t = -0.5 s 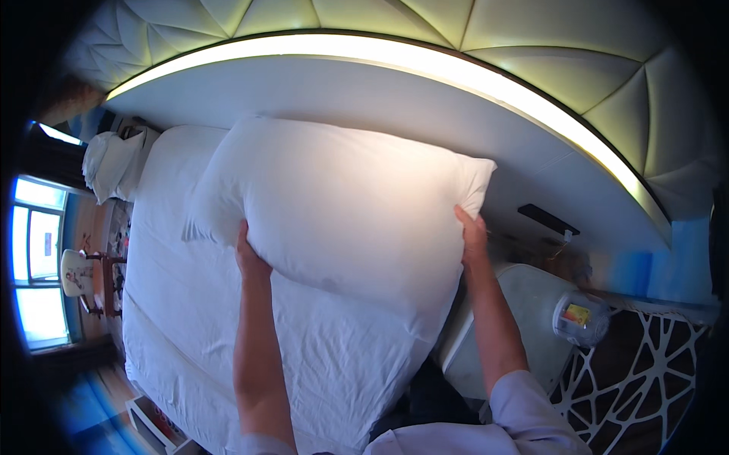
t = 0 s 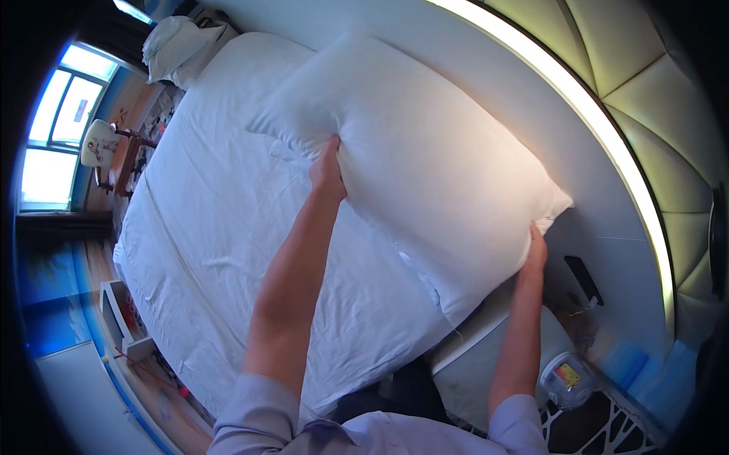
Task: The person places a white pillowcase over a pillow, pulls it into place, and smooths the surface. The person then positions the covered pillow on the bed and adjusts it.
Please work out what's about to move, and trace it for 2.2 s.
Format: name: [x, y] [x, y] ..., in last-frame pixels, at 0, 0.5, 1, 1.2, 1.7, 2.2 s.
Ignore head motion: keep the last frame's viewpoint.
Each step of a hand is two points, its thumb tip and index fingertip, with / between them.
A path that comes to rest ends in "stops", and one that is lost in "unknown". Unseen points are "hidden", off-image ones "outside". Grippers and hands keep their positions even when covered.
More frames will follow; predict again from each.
white pillow: [416, 171] [427, 168] [435, 176] [436, 181] [439, 183] [435, 174]
left hand: [330, 133]/[332, 145] [353, 136]/[315, 136] [420, 146]/[400, 111] [417, 145]/[399, 113] [372, 140]/[348, 116] [347, 381]/[344, 378]
right hand: [534, 221]/[522, 216] [540, 224]/[557, 229] [502, 175]/[520, 166] [501, 173]/[519, 166] [448, 218]/[473, 184] [484, 245]/[490, 237]

